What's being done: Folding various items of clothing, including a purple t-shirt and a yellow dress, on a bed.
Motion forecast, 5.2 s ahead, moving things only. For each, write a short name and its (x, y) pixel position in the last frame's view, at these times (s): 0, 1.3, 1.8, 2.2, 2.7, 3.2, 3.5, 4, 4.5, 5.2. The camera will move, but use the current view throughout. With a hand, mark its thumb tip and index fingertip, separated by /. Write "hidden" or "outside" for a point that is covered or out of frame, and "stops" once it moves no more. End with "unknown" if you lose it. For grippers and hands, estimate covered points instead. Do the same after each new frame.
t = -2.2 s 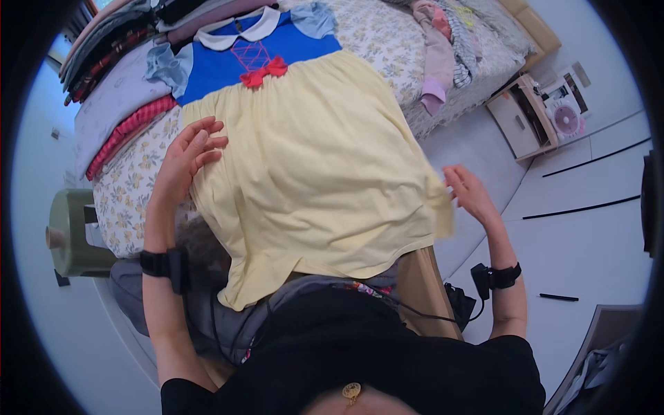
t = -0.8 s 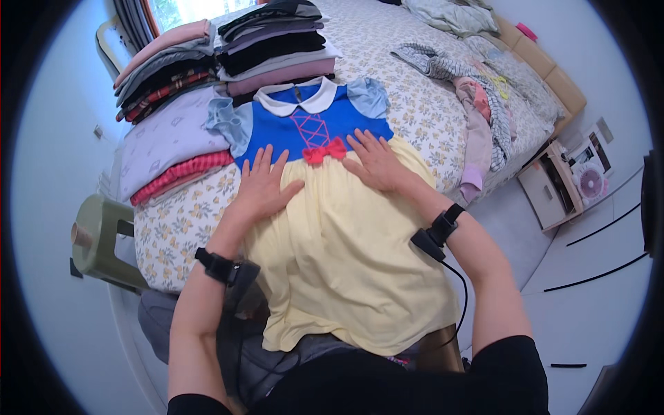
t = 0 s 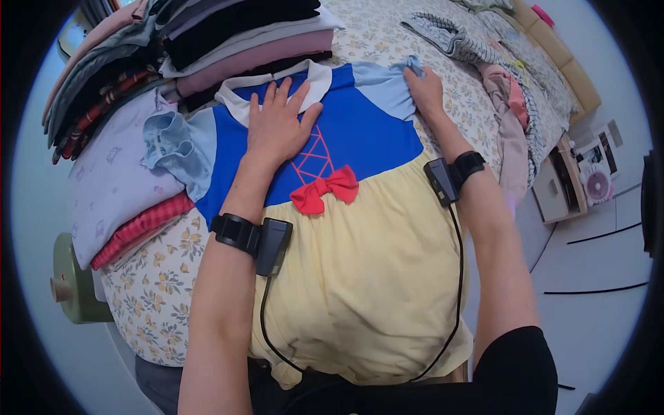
yellow and blue dress with a red bow: (348, 228) (323, 243) (323, 236) (329, 223) (329, 265) (326, 265) (318, 266) (373, 277) (381, 273) (401, 351)
left hand: (316, 108)/(304, 82) (140, 123)/(145, 127) (243, 135)/(231, 104) (219, 197)/(212, 168) (269, 349)/(244, 328) (299, 379)/(282, 367) (286, 387)/(278, 384) (395, 393)/(388, 360) (340, 348)/(332, 317) outside
right hand: (412, 68)/(415, 75) (404, 81)/(402, 84) (400, 79)/(400, 81) (404, 86)/(405, 82) (331, 219)/(319, 203) (256, 129)/(279, 116) (247, 75)/(262, 78) (304, 64)/(316, 55) (396, 361)/(420, 351) (437, 391)/(419, 367)

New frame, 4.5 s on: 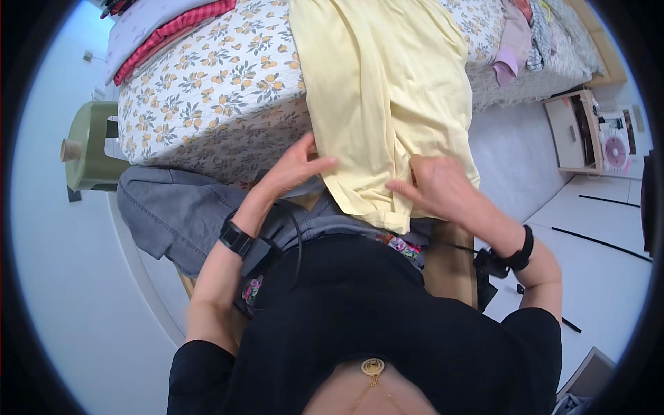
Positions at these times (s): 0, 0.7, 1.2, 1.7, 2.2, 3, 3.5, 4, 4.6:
yellow and blue dress with a red bow: (384, 73) (396, 110) (393, 117) (391, 104) (401, 105) (391, 106) (386, 69) (377, 59) (376, 54)
left hand: (336, 159)/(333, 135) (358, 277)/(369, 247) (354, 298)/(389, 251) (359, 163)/(366, 148) (384, 241)/(390, 231) (368, 263)/(373, 228) (356, 267)/(321, 242) outside outside
right hand: (395, 181)/(423, 181) (441, 224)/(421, 195) (461, 244)/(423, 198) (439, 247)/(411, 227) (450, 253)/(443, 255) (440, 248)/(436, 248) (381, 197)/(371, 161) (393, 207)/(376, 177) (375, 126)/(384, 88)

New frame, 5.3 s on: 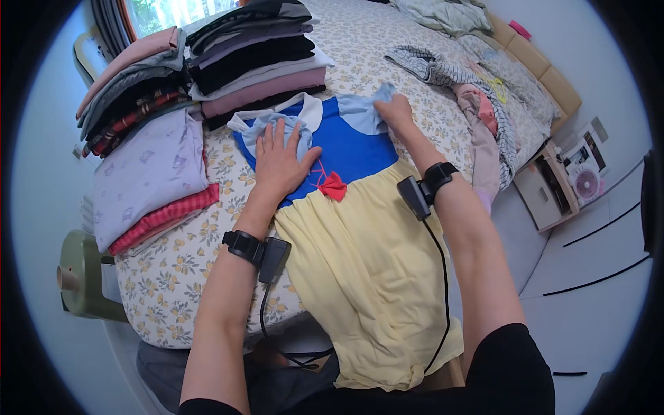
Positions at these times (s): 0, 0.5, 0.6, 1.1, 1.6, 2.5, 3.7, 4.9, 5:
yellow and blue dress with a red bow: (353, 239) (351, 239) (353, 238) (361, 245) (365, 258) (374, 262) (374, 279) (358, 261) (358, 261)
right hand: (367, 103)/(380, 105) (320, 123)/(324, 100) (319, 133)/(323, 112) (480, 209)/(463, 212) (429, 250)/(407, 250) (443, 256)/(424, 252) (447, 330)/(462, 312) (431, 366)/(434, 358) (433, 366)/(434, 358)

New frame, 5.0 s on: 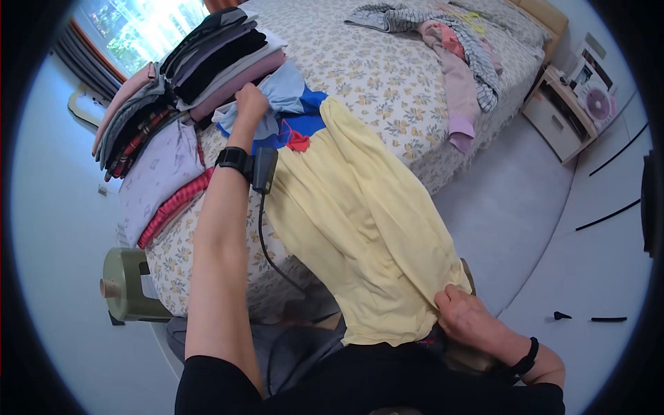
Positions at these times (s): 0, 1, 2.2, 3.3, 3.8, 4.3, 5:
yellow and blue dress with a red bow: (348, 207) (370, 224) (356, 228) (359, 219) (367, 255) (369, 240) (315, 179)
left hand: (260, 92)/(255, 88) (353, 133)/(342, 100) (313, 268)/(328, 268) (369, 311)/(369, 292) (363, 341)/(363, 320) (383, 359)/(387, 339) (205, 221)/(233, 210)
right hand: (446, 314)/(445, 305) (437, 288)/(448, 238) (404, 303)/(421, 297) (445, 245)/(444, 220) (465, 258)/(461, 251) (461, 302)/(455, 289) (413, 106)/(402, 112)

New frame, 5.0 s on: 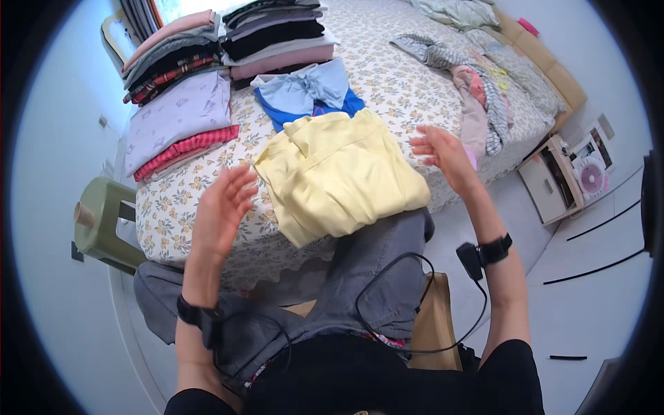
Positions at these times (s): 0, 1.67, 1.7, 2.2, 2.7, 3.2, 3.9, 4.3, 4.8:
yellow and blue dress with a red bow: (334, 161) (298, 191) (299, 191) (305, 181) (311, 183) (311, 181) (315, 180) (311, 171) (304, 160)
left hand: (220, 167)/(246, 168) (256, 254)/(249, 249) (254, 252)/(248, 247) (215, 209)/(216, 203) (238, 210)/(232, 184) (248, 180)/(248, 173) (263, 161)/(263, 157) (236, 147)/(233, 149) (236, 194)/(236, 198)
right hand: (431, 125)/(418, 129) (400, 202)/(398, 204) (406, 194)/(401, 197) (425, 177)/(418, 185) (384, 193)/(400, 170) (373, 148)/(385, 150) (390, 106)/(405, 109) (383, 133)/(397, 128) (391, 146)/(393, 151)

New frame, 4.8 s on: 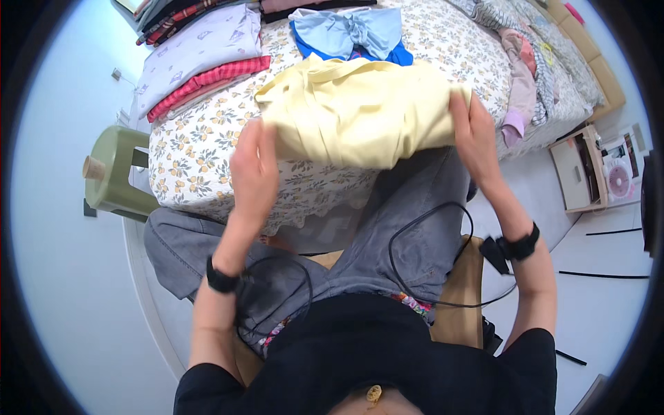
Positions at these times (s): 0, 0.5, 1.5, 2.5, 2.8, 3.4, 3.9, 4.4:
yellow and blue dress with a red bow: (358, 93) (356, 100) (355, 110) (268, 111) (330, 69) (377, 76) (357, 68) (292, 97)
left hand: (272, 128)/(270, 133) (240, 126)/(246, 123) (297, 129)/(259, 114) (219, 122)/(178, 110) (266, 64)/(242, 44) (332, 81)/(318, 59) (194, 82)/(238, 77) (206, 88)/(213, 91)
right hand: (451, 95)/(450, 101) (479, 116)/(468, 119) (423, 114)/(457, 91) (327, 64)/(343, 47) (436, 11)/outside (388, 65)/(408, 71) (266, 18)/(276, 26) (282, 98)/(292, 74)

